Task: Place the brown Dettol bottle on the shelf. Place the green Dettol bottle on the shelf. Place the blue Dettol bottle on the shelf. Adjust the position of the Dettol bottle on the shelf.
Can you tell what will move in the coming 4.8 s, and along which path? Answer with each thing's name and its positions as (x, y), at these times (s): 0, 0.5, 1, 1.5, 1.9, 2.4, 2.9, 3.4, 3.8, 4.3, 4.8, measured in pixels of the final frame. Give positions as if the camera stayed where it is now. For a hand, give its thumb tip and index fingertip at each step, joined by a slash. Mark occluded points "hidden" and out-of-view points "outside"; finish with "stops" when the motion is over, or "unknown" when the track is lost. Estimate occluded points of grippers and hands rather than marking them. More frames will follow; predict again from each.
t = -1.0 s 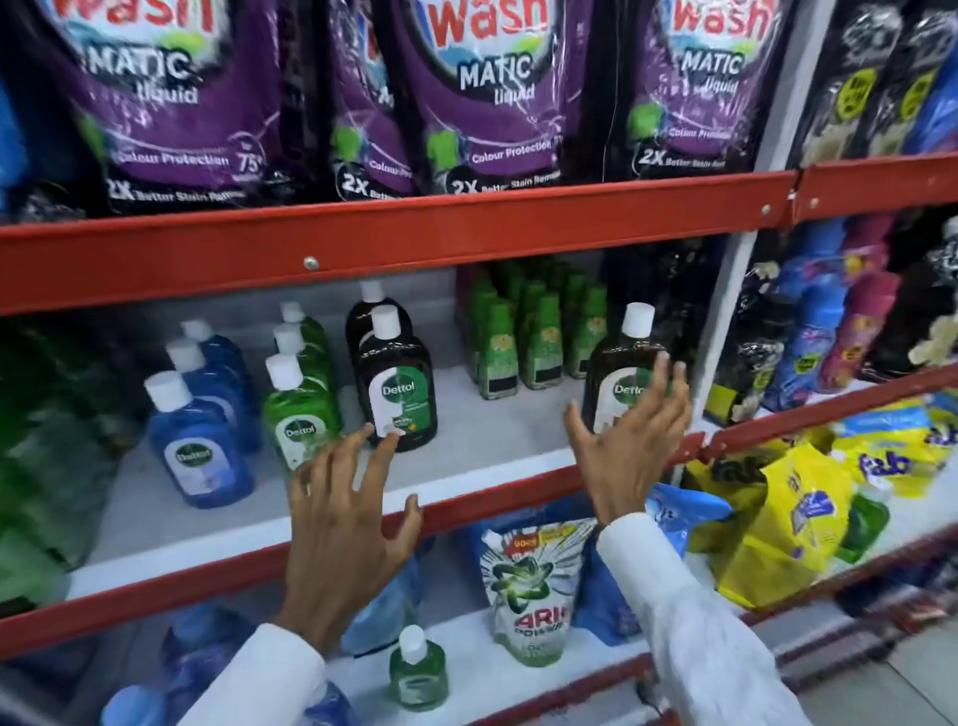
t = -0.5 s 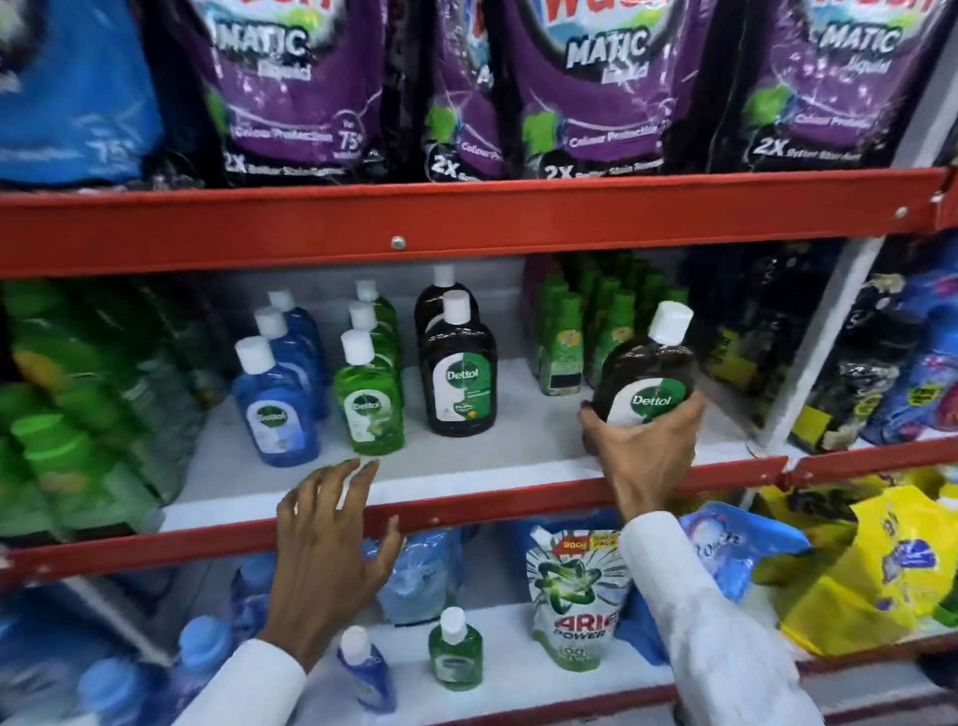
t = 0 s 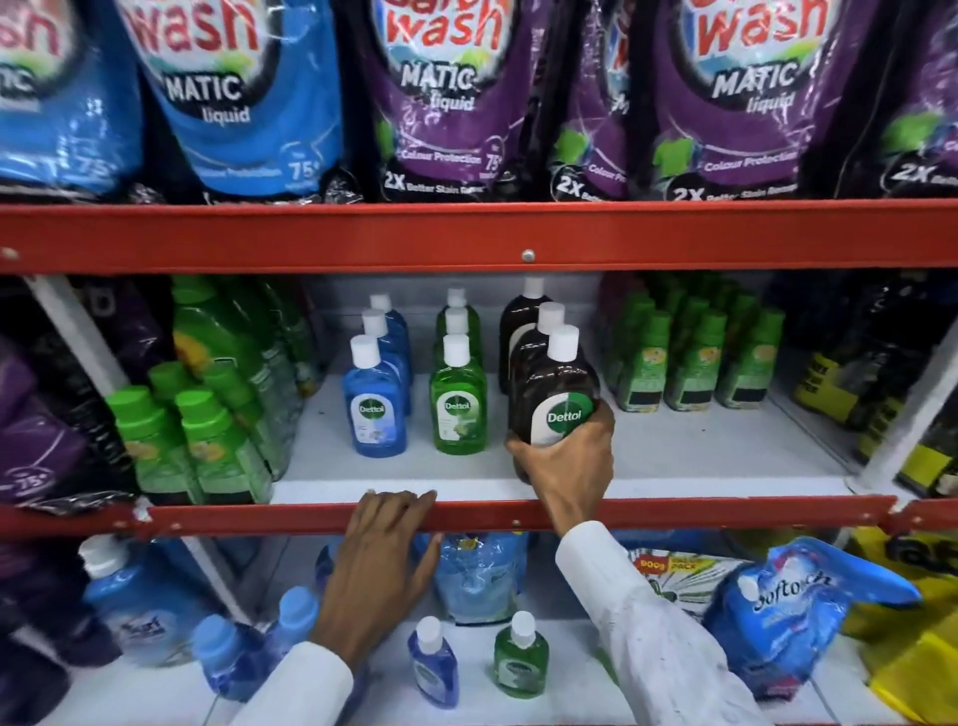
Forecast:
green Dettol bottle: (521, 659) (521, 659) (519, 655) (456, 461) (457, 434) (449, 429) stops
blue Dettol bottle: (434, 665) (434, 665) (434, 665) (434, 665) (434, 665) (434, 665) (431, 664) (385, 528) (365, 439) (361, 440) (369, 438)
left hand: (438, 535)/(431, 497) (412, 536)/(408, 493) (387, 543)/(392, 495) (376, 559)/(393, 499) (371, 561)/(392, 498) (360, 555)/(383, 488) (350, 559)/(372, 495) (320, 552)/(347, 496) (306, 549)/(331, 497) (328, 491)/(315, 443) (361, 483)/(346, 459)
right hand: (505, 436)/(590, 403) (535, 520)/(595, 486) (512, 666)/(521, 620) (453, 459)/(472, 408) (450, 428)/(468, 396) (476, 465)/(494, 409) (416, 681)/(429, 646) (365, 535)/(387, 489) (350, 425)/(369, 392) (362, 456)/(382, 418) (390, 473)/(392, 463)

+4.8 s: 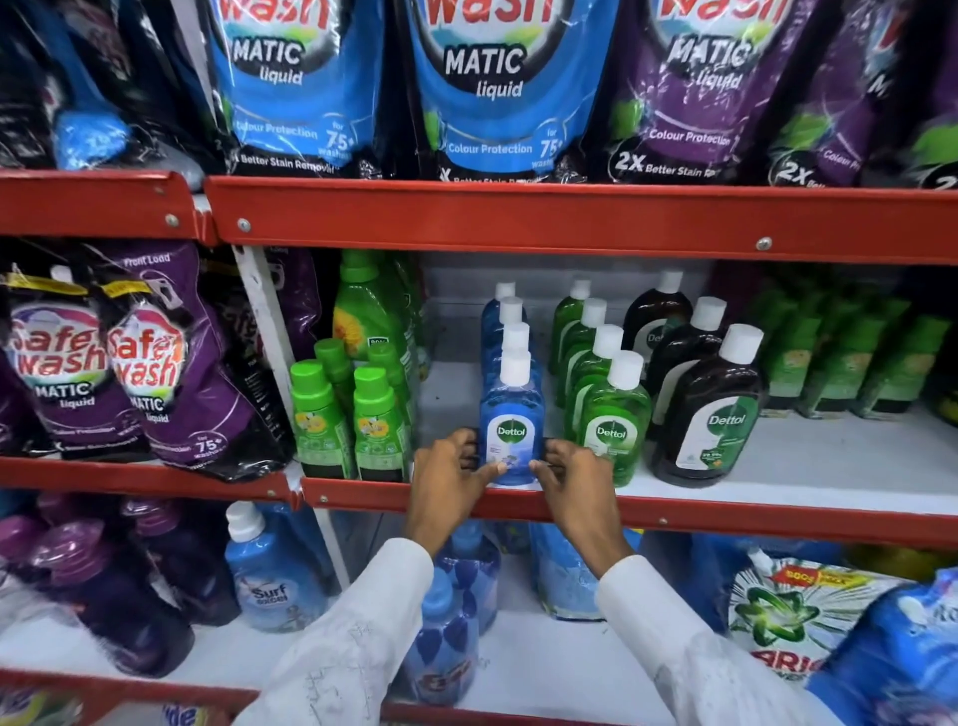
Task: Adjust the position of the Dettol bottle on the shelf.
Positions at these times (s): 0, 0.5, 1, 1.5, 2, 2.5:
left hand: (507, 470)/(487, 444) (536, 479)/(537, 466) (593, 464)/(578, 449) (588, 465)/(572, 438) (696, 460)/(677, 441) (690, 463)/(665, 450)
right hand: (536, 462)/(535, 452) (640, 469)/(640, 456) (637, 464)/(636, 444) (655, 472)/(652, 451) (740, 467)/(728, 439) (744, 469)/(737, 452)

